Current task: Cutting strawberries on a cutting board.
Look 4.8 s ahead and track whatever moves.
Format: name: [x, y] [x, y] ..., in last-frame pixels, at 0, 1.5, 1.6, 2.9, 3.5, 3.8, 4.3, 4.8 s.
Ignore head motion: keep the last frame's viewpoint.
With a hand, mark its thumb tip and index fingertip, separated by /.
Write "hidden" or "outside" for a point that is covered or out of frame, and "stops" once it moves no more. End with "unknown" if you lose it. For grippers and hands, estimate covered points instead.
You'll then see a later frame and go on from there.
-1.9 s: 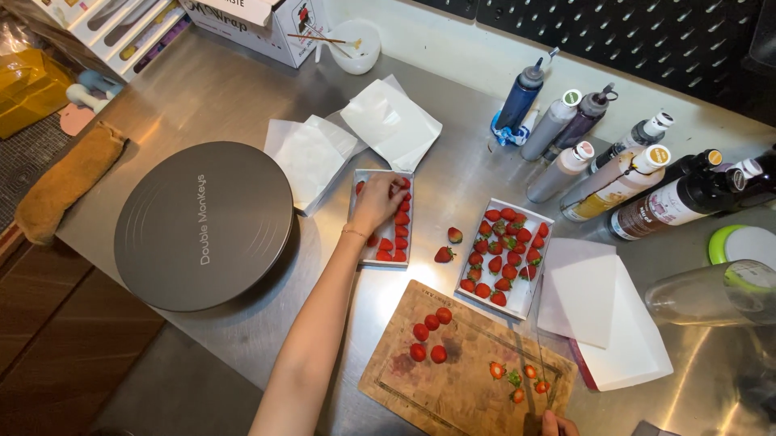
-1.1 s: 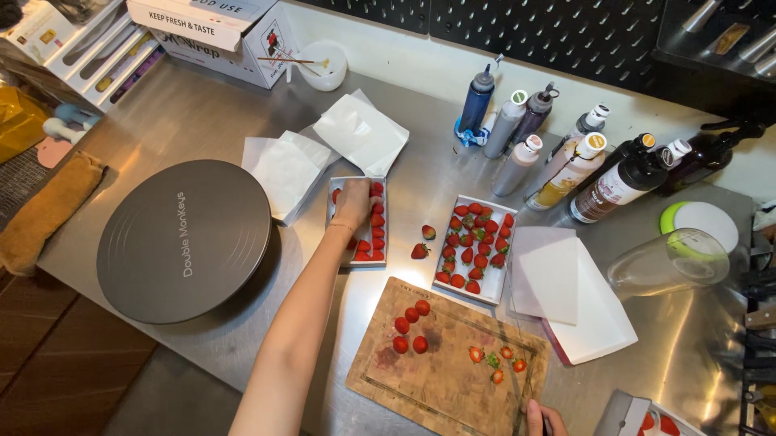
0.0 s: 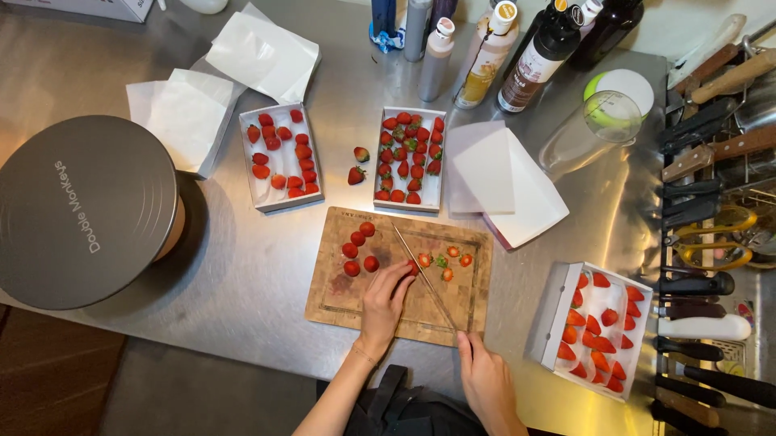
serrated knife with black handle: [434, 291] [482, 259] [481, 252] [458, 269] [439, 292] [434, 280] [461, 285] [453, 268]
red strawberry: [412, 268] [377, 261] stops
red strawberry: hidden hidden hidden [422, 261] [420, 270] [420, 268] [395, 235] [394, 263]
left hand: [410, 280]/[408, 268] [338, 202]/[334, 192] [314, 180]/[313, 169] [429, 271]/[418, 253] [422, 276]/[417, 261] [422, 276]/[417, 262] [397, 243]/[393, 228] [397, 274]/[393, 252]
right hand: [462, 337]/[466, 343] [508, 311]/[498, 326] [504, 304]/[494, 318] [485, 321]/[480, 332] [465, 334]/[475, 341] [457, 319]/[467, 325] [487, 333]/[482, 341] [480, 319]/[478, 328]

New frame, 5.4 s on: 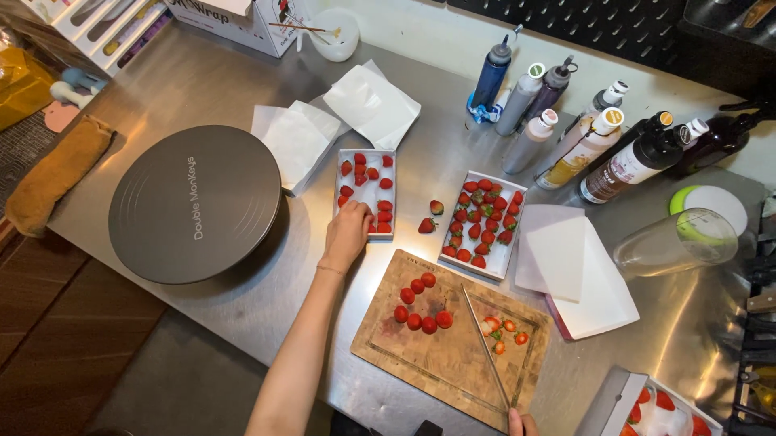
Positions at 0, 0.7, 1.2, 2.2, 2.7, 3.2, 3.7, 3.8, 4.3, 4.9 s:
serrated knife with black handle: [492, 361] [507, 336] [516, 342] [491, 360] [493, 360] [488, 358] [505, 352] [509, 347] [532, 350] [582, 337]
red strawberry: hidden hidden hidden [478, 331] [479, 329] [478, 329] [466, 317] [463, 315] [452, 304] [452, 304]
red strawberry: hidden hidden hidden hidden hidden hidden hidden hidden [480, 213] [508, 256]
left hand: [369, 217]/[366, 216] [378, 181]/[371, 181] [371, 176]/[377, 170] [472, 343]/[479, 325] [471, 343]/[481, 325] [471, 342]/[479, 324] [457, 304]/[456, 293] [459, 309]/[455, 300] [471, 224]/[480, 214] [508, 273]/[504, 242]
right hand: [516, 402]/[514, 409] [526, 385]/[517, 394] [536, 391]/[527, 405] [511, 412]/[513, 423] [512, 415]/[516, 428] [505, 409]/[514, 422] [524, 412]/[516, 419] [527, 408]/[519, 418] [543, 406]/[525, 418] [549, 378]/[520, 370]

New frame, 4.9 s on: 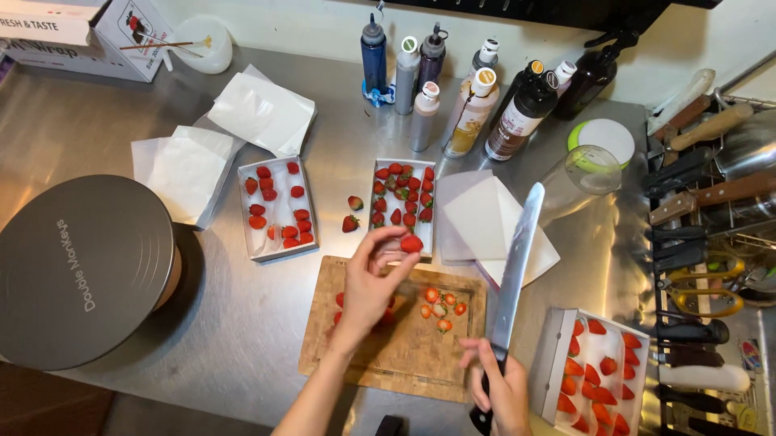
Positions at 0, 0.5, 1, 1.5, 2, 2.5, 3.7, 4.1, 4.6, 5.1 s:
serrated knife with black handle: [508, 297] [484, 261] [475, 270] [463, 333] [441, 339] [431, 327] [450, 291] [393, 268] [408, 267] [410, 265]
red strawberry: [411, 243] [433, 314] [428, 327] [417, 318] [422, 317] [419, 321] [388, 314] [387, 316] [390, 310] [390, 310]
left hand: [415, 260]/[404, 231] [435, 344]/[430, 318] [434, 335]/[427, 315] [415, 335]/[426, 308] [422, 327]/[419, 312] [418, 331]/[418, 314] [342, 276]/[339, 257] [359, 312]/[327, 290] [340, 316]/[308, 296] [344, 303]/[323, 285]
right hand: [486, 345]/[462, 345] [439, 325]/[439, 311] [457, 327]/[456, 324] [489, 384]/[486, 397] [470, 387]/[475, 398] [456, 369]/[462, 375] [454, 350]/[461, 358] [382, 320]/[400, 317] [392, 322]/[409, 320] [389, 329]/[405, 319]

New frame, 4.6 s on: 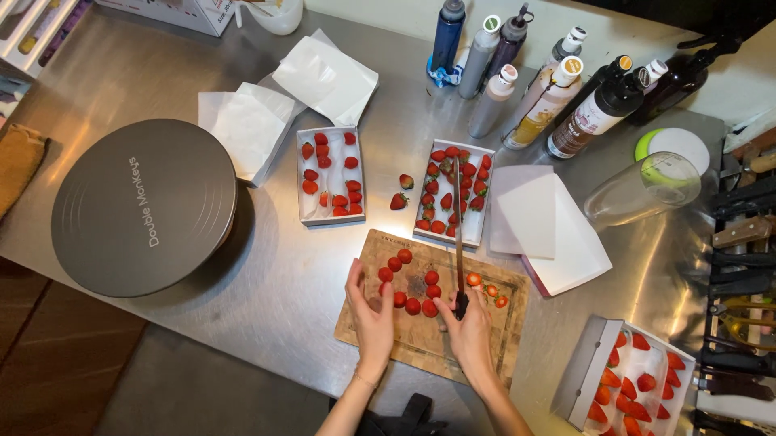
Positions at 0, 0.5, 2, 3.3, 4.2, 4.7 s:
serrated knife with black handle: [460, 248] [462, 247] [535, 286] [524, 270] [527, 273] [522, 256]
red strawberry: hidden hidden [474, 166] [474, 331] [481, 319] [478, 295]
left hand: [390, 286]/[359, 262] [394, 274]/[375, 254] [471, 171]/[472, 155] [475, 344]/[471, 321] [473, 326]/[471, 303] [478, 309]/[469, 282]
right hand: [436, 300]/[453, 301] [433, 306]/[449, 299] [517, 323]/[507, 330] [484, 325]/[483, 322] [499, 328]/[500, 312] [490, 296]/[484, 292]

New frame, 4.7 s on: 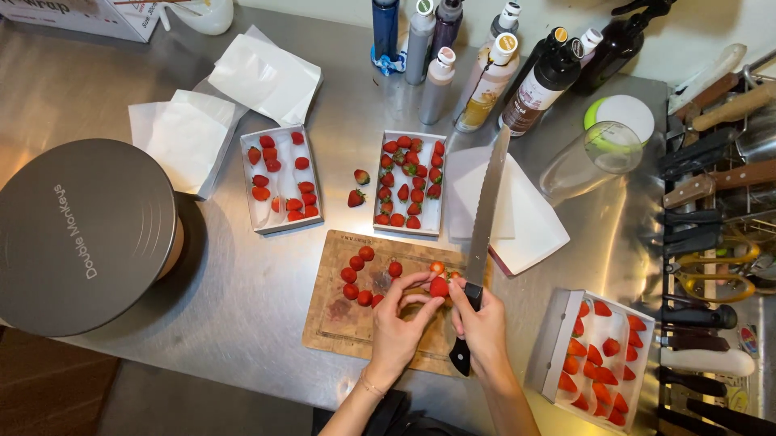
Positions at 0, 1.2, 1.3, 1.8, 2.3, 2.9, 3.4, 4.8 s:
serrated knife with black handle: [480, 242] [495, 264] [488, 262] [500, 265] [523, 226] [503, 245] [549, 257] [506, 265]
red strawberry: hidden hidden hidden [393, 169] [431, 245] [436, 308] [441, 332] [347, 178]
left hand: [439, 302]/[427, 275] [370, 149]/[373, 140] [390, 150]/[388, 134] [386, 174]/[387, 161] [428, 258]/[430, 225] [436, 325]/[433, 299] [437, 346]/[423, 312] [350, 178]/[338, 168]
right hand: [452, 286]/[447, 282] [483, 304]/[481, 294] [478, 301]/[475, 291] [480, 303]/[472, 298] [481, 283]/[468, 269] [449, 311]/[450, 306] [464, 328]/[462, 312] [475, 300]/[472, 288]

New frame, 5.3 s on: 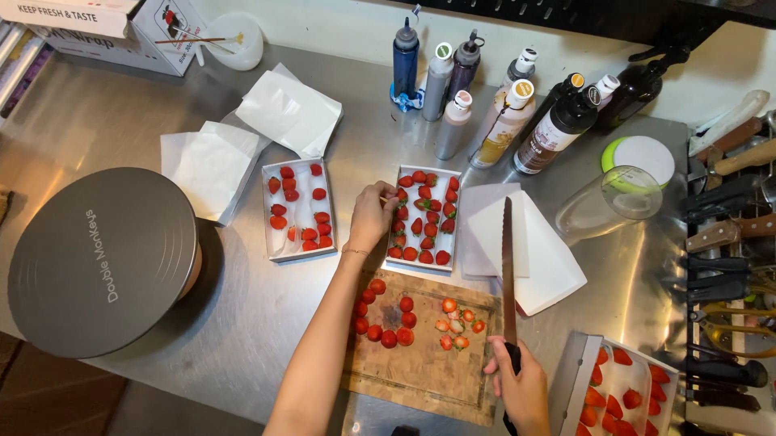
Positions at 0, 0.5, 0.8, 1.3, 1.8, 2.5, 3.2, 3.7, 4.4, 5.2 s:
serrated knife with black handle: [509, 305] [486, 306] [492, 302] [497, 303] [515, 308] [532, 276] [572, 307] [477, 328] [462, 357] [462, 364]
red strawberry: hidden hidden hidden hidden [418, 181] [475, 357] [457, 361] [433, 344] [443, 346] [444, 339]
left hand: [395, 198]/[391, 193] [410, 188]/[412, 174] [416, 185]/[421, 171] [434, 186]/[432, 181] [414, 191]/[416, 176] [467, 374]/[463, 332] [457, 381]/[451, 352] [425, 367]/[437, 345] [440, 361]/[440, 343] [433, 361]/[444, 339]
right hand: [498, 344]/[493, 342] [480, 347]/[472, 341] [484, 347]/[477, 339] [489, 347]/[480, 339] [499, 346]/[489, 337] [474, 372]/[483, 327] [478, 358]/[474, 347] [482, 387]/[486, 386] [489, 410]/[487, 419] [489, 416]/[499, 427]

